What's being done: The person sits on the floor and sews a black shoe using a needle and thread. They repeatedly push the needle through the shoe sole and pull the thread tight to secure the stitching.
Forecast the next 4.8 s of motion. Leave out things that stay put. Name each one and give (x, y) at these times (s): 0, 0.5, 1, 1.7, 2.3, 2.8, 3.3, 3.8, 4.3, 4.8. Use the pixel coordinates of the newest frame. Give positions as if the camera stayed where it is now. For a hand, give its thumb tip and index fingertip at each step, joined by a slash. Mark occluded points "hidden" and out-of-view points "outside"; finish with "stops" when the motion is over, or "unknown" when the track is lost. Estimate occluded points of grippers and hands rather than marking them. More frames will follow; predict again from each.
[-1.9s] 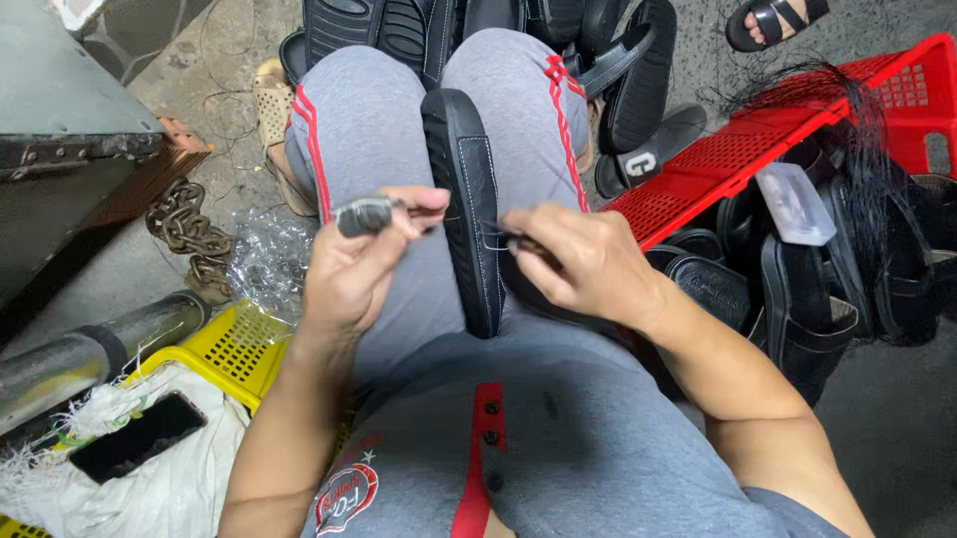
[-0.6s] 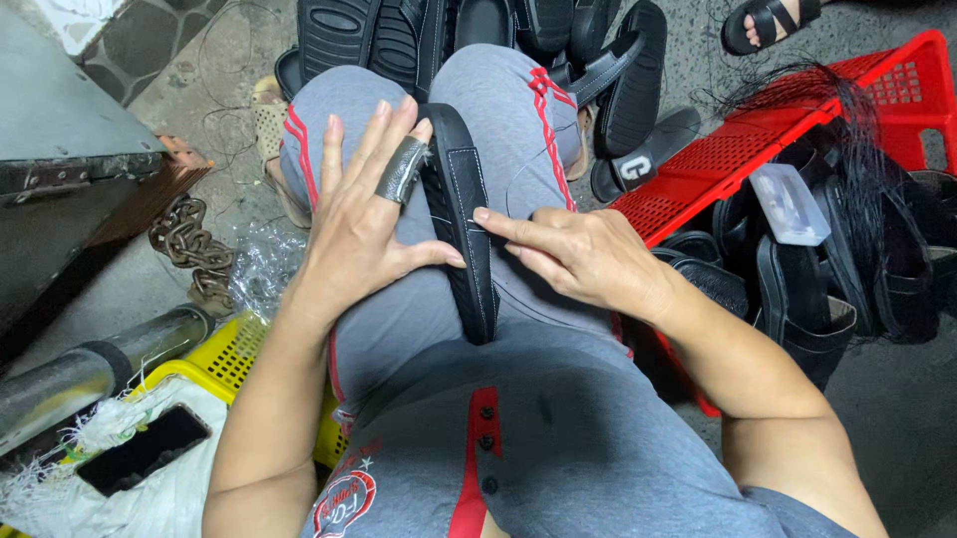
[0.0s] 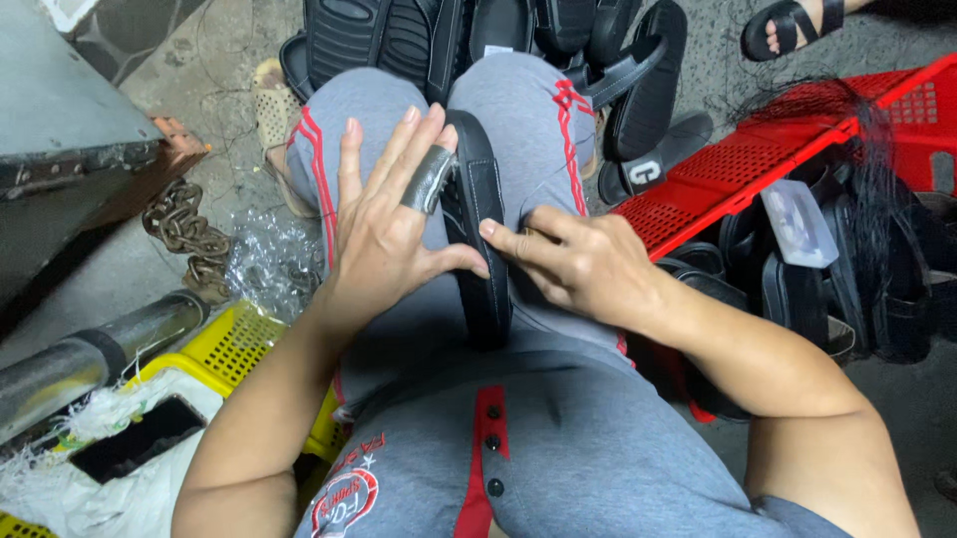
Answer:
wooden-handled sewing awl: (534, 236) (527, 239) (523, 244) (524, 247) (544, 297) (537, 276) (538, 279) (539, 282) (601, 192) (544, 240)
thin sewing thread: (467, 249) (467, 249) (467, 249) (449, 243) (493, 249) (502, 258) (489, 256) (481, 258) (485, 238) (465, 236)
left hand: (496, 274)/(449, 134) (493, 281)/(447, 141) (441, 290)/(409, 296) (443, 246)/(440, 244) (439, 217)/(403, 241) (491, 279)/(453, 302) (420, 279)/(401, 252) (398, 196)/(416, 217) (309, 24)/(309, 46) (479, 281)/(443, 144)
right hand: (517, 252)/(488, 226) (514, 259)/(485, 232) (508, 263)/(481, 248) (514, 268)/(477, 251) (552, 307)/(516, 285) (537, 293)/(524, 269) (697, 296)/(691, 264) (517, 288)/(514, 285) (561, 210)/(563, 188) (534, 263)/(500, 226)

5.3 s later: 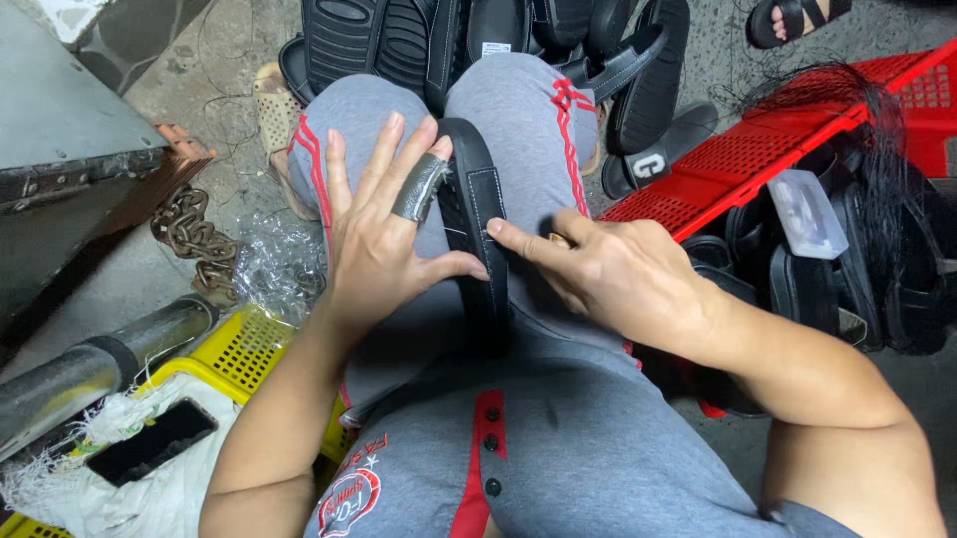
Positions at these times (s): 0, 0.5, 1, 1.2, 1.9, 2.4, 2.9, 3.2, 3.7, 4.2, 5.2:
wooden-handled sewing awl: (555, 239) (530, 236) (522, 238) (531, 235) (569, 263) (529, 261) (577, 259) (524, 239) (526, 231) (534, 234) (521, 227)
thin sewing thread: (459, 235) (459, 235) (449, 237) (455, 247) (520, 246) (490, 254) (489, 252) (483, 247) (474, 230) (482, 228) (448, 242)
left hand: (495, 276)/(442, 144) (443, 266)/(423, 250) (436, 238)/(441, 242) (449, 255)/(441, 241) (506, 264)/(472, 282) (483, 279)/(443, 306) (397, 285)/(403, 282) (378, 218)/(399, 221) outside/(329, 22) (471, 273)/(427, 142) (440, 273)/(421, 270)
right hand: (541, 266)/(498, 226) (511, 258)/(485, 230) (516, 251)/(483, 238) (524, 256)/(486, 238) (569, 278)/(542, 254) (537, 276)/(517, 260) (552, 263)/(548, 215) (517, 247)/(506, 239) (499, 244)/(498, 222) (529, 257)/(493, 222) (503, 248)/(479, 225)

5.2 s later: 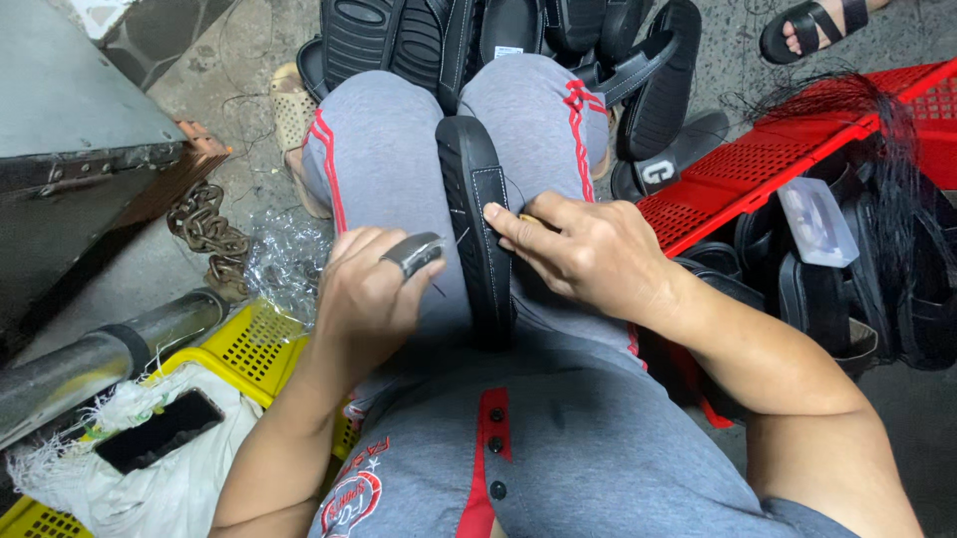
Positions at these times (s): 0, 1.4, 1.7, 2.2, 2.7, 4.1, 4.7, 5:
wooden-handled sewing awl: (529, 220) (552, 246) (534, 239) (641, 222) (542, 235) (541, 206) (531, 214) (531, 213)
thin sewing thread: (458, 235) (514, 229) (496, 237) (498, 231) (488, 226) hidden (454, 237) (454, 210)
left hand: (449, 264)/(430, 261) (508, 247)/(474, 270) (495, 263)/(462, 276) (410, 276)/(418, 270) outside/(383, 11) (495, 242)/(454, 120) (453, 272)/(458, 243) (448, 215)/(455, 206)
right hand: (512, 240)/(488, 217) (558, 263)/(538, 237) (543, 259)/(524, 238) (621, 226)/(612, 179) (504, 245)/(512, 251) (524, 229)/(493, 196) (518, 235)/(488, 213) (527, 230)/(487, 212)

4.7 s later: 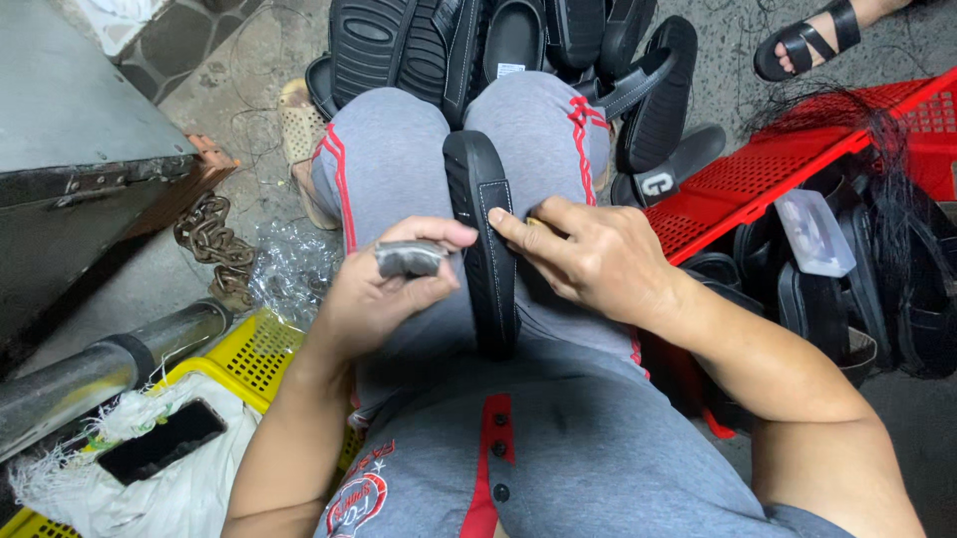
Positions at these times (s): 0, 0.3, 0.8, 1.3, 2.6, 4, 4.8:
wooden-handled sewing awl: (535, 223) (535, 221) (547, 258) (541, 254) (533, 204) stops
thin sewing thread: (461, 245) (460, 219) (504, 229) (508, 235) (472, 165) (464, 205) (465, 202)
left hand: (460, 279)/(465, 251) (455, 224)/(461, 215) (431, 202)/(414, 196) (504, 256)/(471, 267) outside/(408, 5) (484, 241)/(446, 156) (448, 213)/(450, 206)
right hand: (523, 243)/(494, 222) (532, 238)/(493, 221) (586, 278)/(542, 246) (546, 268)/(528, 243) (499, 222)/(510, 226) (509, 226)/(491, 200) (518, 228)/(493, 209)

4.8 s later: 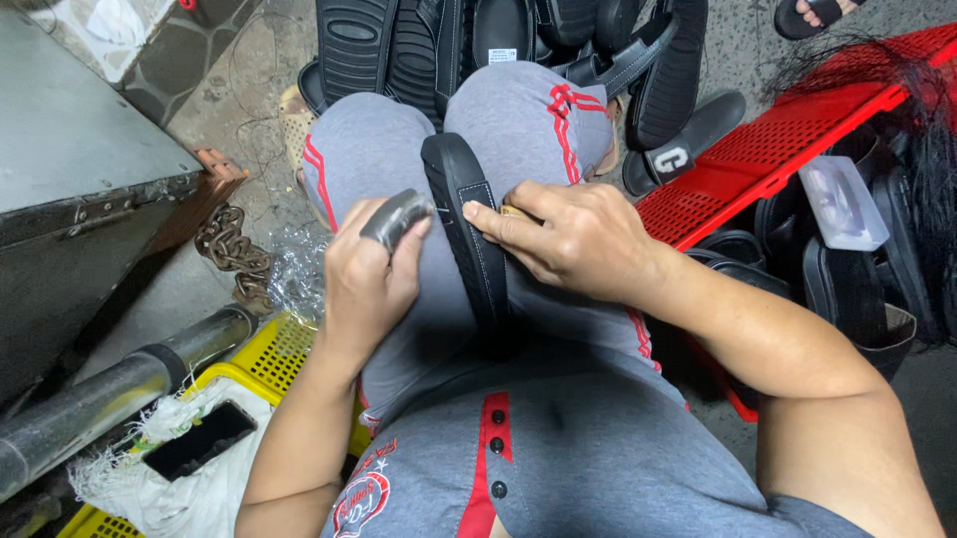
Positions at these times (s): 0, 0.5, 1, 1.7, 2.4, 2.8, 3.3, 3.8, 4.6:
wooden-handled sewing awl: (511, 212) (547, 241) (539, 246) (812, 184) (514, 202) (525, 212) (530, 210) (516, 195) (514, 206)
thin sewing thread: (440, 211) (493, 221) (494, 233) (482, 233) (429, 170) (418, 208) (465, 218) (455, 215) (439, 210)
left hand: (424, 223)/(425, 216) (415, 197)/(405, 200) (481, 250)/(453, 268) (398, 265)/(401, 249) outside (378, 189)/(336, 124) (466, 247)/(433, 142) (479, 233)/(434, 137) (434, 217)/(435, 204)
right hand: (495, 233)/(468, 216) (588, 256)/(541, 233) (539, 258)/(519, 238) (813, 171)/(762, 142) (479, 225)/(486, 220) (522, 235)/(487, 200) (519, 233)/(479, 199) (503, 220)/(473, 189) (511, 220)/(475, 211)

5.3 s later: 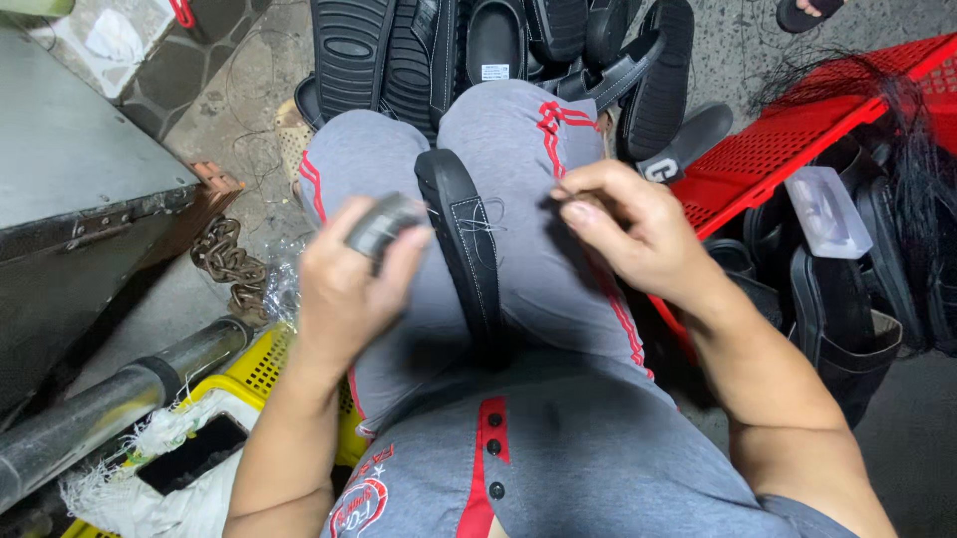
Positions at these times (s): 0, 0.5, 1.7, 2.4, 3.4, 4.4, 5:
wooden-handled sewing awl: (586, 199) (512, 247) (511, 254) (531, 209) (529, 200) (500, 205) (535, 255)
thin sewing thread: (476, 223) (475, 236) (467, 240) (439, 209) hidden (433, 214) (482, 213)
left hand: (429, 222)/(412, 218) (462, 264)/(443, 281) (386, 249)/(401, 248) (259, 27)/(265, 66) (473, 247)/(436, 152) (426, 230)/(420, 214) (405, 190)/(383, 209)
right hand: (564, 208)/(551, 187) (508, 260)/(505, 247) (490, 266)/(490, 229) (510, 231)/(485, 187) (538, 234)/(475, 198) (510, 219)/(467, 205) (554, 268)/(518, 247)

